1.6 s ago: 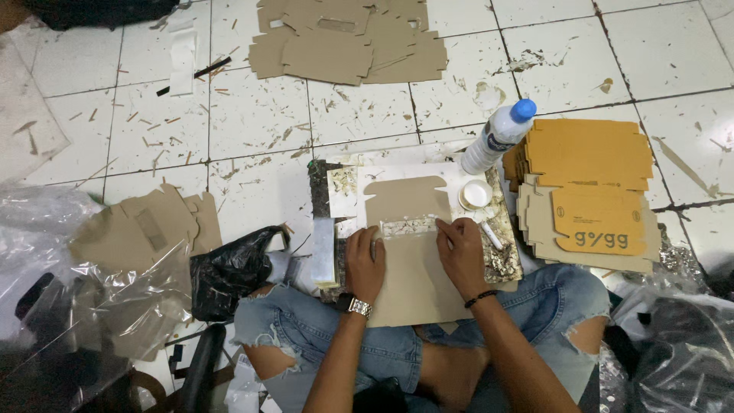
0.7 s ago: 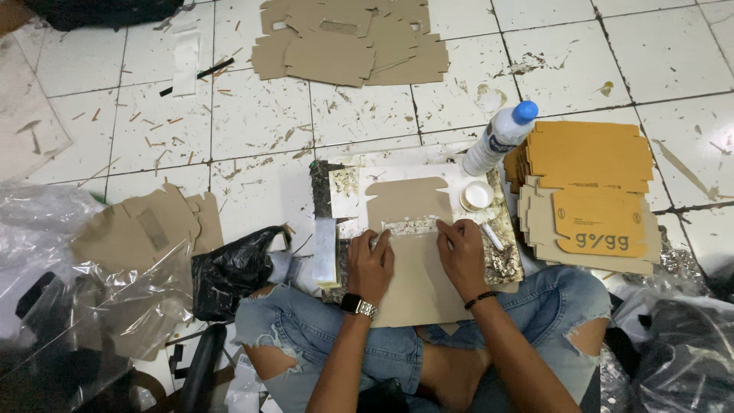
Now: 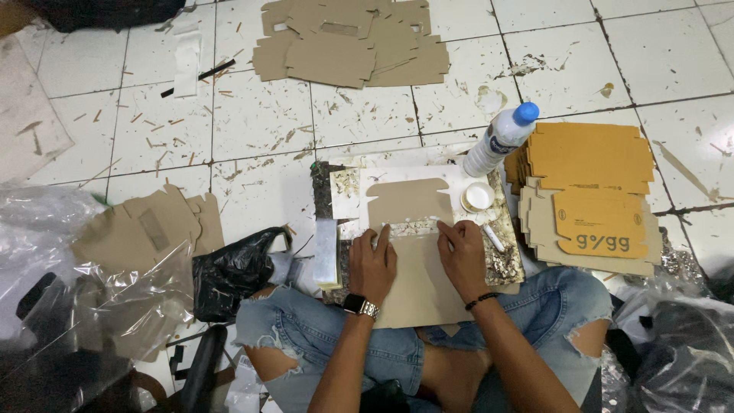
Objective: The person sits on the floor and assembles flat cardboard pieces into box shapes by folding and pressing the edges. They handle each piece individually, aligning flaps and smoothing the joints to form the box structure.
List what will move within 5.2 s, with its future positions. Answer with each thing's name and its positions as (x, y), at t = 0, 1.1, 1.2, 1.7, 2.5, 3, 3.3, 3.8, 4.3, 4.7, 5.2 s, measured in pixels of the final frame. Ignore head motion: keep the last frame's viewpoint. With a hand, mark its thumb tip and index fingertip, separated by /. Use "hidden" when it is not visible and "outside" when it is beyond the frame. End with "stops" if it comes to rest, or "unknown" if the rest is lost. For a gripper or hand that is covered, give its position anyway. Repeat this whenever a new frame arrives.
left hand: (389, 245)/(388, 227) (390, 240)/(389, 224) (390, 240)/(389, 223) (390, 241)/(389, 223) (390, 239)/(389, 224) (390, 240)/(388, 225) (388, 241)/(389, 221) (384, 246)/(388, 234) (385, 249)/(389, 235) (377, 247)/(380, 230) (372, 237)/(380, 236)
right hand: (445, 233)/(439, 225) (403, 244)/(400, 225) (404, 242)/(402, 226) (436, 235)/(432, 221) (439, 251)/(435, 237) (465, 260)/(461, 246) (475, 308)/(474, 291) (445, 251)/(442, 236) (441, 252)/(438, 236) (467, 273)/(461, 260) (451, 310)/(453, 327)

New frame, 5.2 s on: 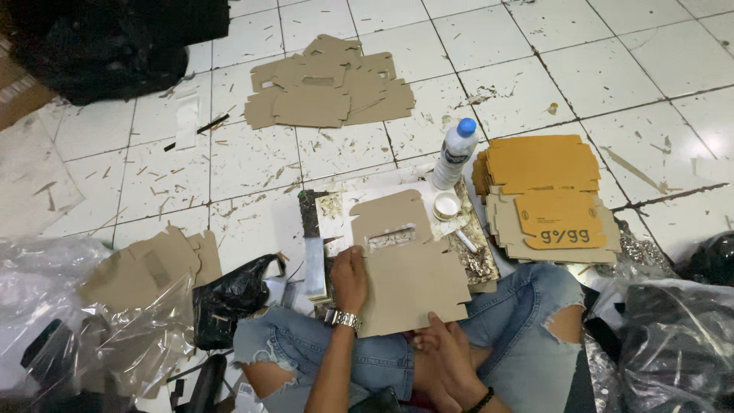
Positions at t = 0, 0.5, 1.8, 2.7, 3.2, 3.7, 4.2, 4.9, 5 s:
brown cardboard box blank with window: (404, 265) (406, 200) (372, 90) stops
yellow and brown cardboard box blank: (550, 192) (550, 192) (550, 193) (573, 304) (432, 327) (421, 340) (414, 348) (404, 272) (404, 271)
left hand: (354, 251)/(361, 251) (255, 308)/(255, 311) (262, 309)/(264, 312) (339, 292)/(314, 276) (393, 295)/(385, 278) (386, 304)/(378, 286) (380, 317)/(367, 300) (386, 275)/(366, 255) (384, 272)/(364, 253)
right hand: (432, 312)/(436, 329) (445, 283)/(451, 310) (518, 243)/(535, 227) (651, 261)/(637, 249) (476, 246)/(490, 217) (433, 301)/(441, 311) (454, 317)/(445, 303) (441, 261)/(441, 255) (454, 255)/(457, 249)

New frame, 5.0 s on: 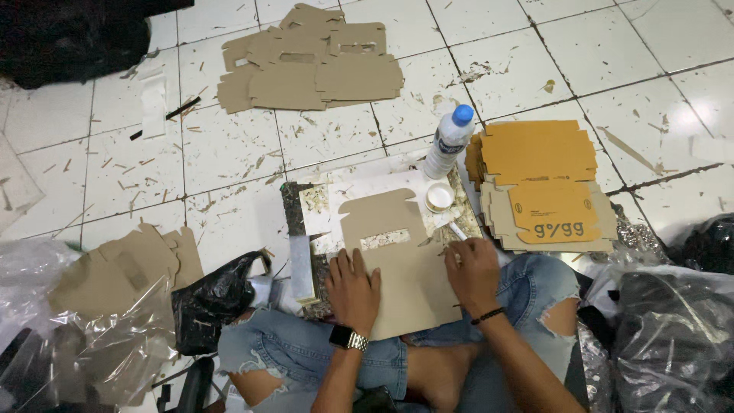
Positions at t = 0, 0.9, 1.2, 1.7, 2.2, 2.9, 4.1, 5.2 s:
white glue applicator stick: (458, 232) (450, 195) (449, 193) (463, 204) (458, 211) (381, 237) (408, 233) (408, 238)
left hand: (377, 269)/(355, 250) (357, 249)/(357, 233) (356, 249)/(355, 233) (354, 247)/(353, 233) (355, 247)/(351, 235) (351, 249)/(349, 235) stops
right hand: (449, 248)/(452, 243) (449, 197)/(451, 189) (451, 191)/(458, 191) (473, 200)/(463, 214) (471, 212)/(470, 215) (386, 241)/(389, 234) (413, 239)/(411, 234) (416, 244)/(414, 237)

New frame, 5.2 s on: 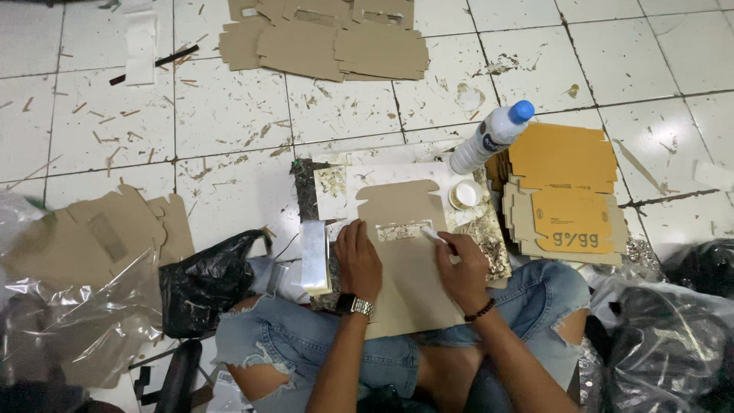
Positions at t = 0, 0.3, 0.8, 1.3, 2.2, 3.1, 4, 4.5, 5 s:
white glue applicator stick: (434, 235) (388, 231) (385, 238) (385, 246) (426, 244) (394, 236) (435, 240) (446, 242) (481, 234)
right hand: (440, 242)/(439, 235) (392, 234)/(391, 229) (388, 240)/(387, 236) (391, 247)/(388, 244) (430, 248)/(429, 245) (406, 236)/(402, 236) (436, 248)/(435, 243) (455, 247)/(455, 242) (489, 245)/(492, 243)

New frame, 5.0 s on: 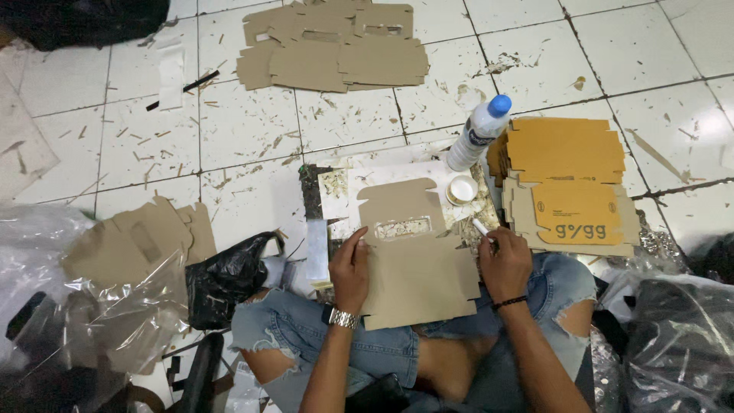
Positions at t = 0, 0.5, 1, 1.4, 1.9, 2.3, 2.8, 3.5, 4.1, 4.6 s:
clear plastic window film strip: hidden (315, 241) (315, 242) (372, 252) (411, 236) (407, 237) (409, 278) (408, 273) (404, 260) (415, 231)
left hand: (360, 242)/(365, 228) (331, 260)/(300, 254) (326, 260)/(301, 255) (371, 267)/(357, 244) (387, 244)/(387, 235) (385, 242)/(389, 246) (393, 262)/(401, 278) (381, 274)/(366, 299) (363, 266)/(367, 288) (393, 236)/(393, 239)
right hand: (488, 237)/(489, 236) (480, 256)/(481, 249) (459, 273)/(459, 265) (446, 265)/(446, 254) (439, 234)/(441, 216) (436, 238)/(433, 227) (419, 274)/(415, 277) (442, 266)/(437, 272) (444, 258)/(441, 253) (442, 234)/(442, 223)

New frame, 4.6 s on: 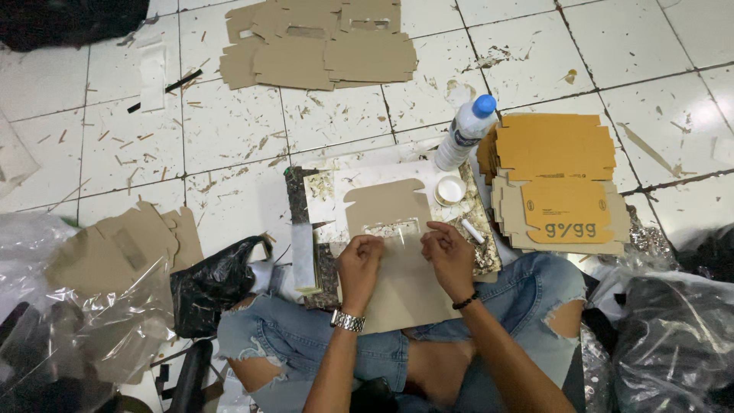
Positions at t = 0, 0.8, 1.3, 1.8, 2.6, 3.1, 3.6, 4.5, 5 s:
left hand: (379, 240)/(380, 243) (377, 227)/(377, 226) (376, 228)/(376, 227) (376, 230)/(375, 228) (364, 238)/(361, 234) (365, 239)/(362, 237) (366, 241)/(363, 239) (365, 240)/(362, 226) (369, 240)/(367, 231)

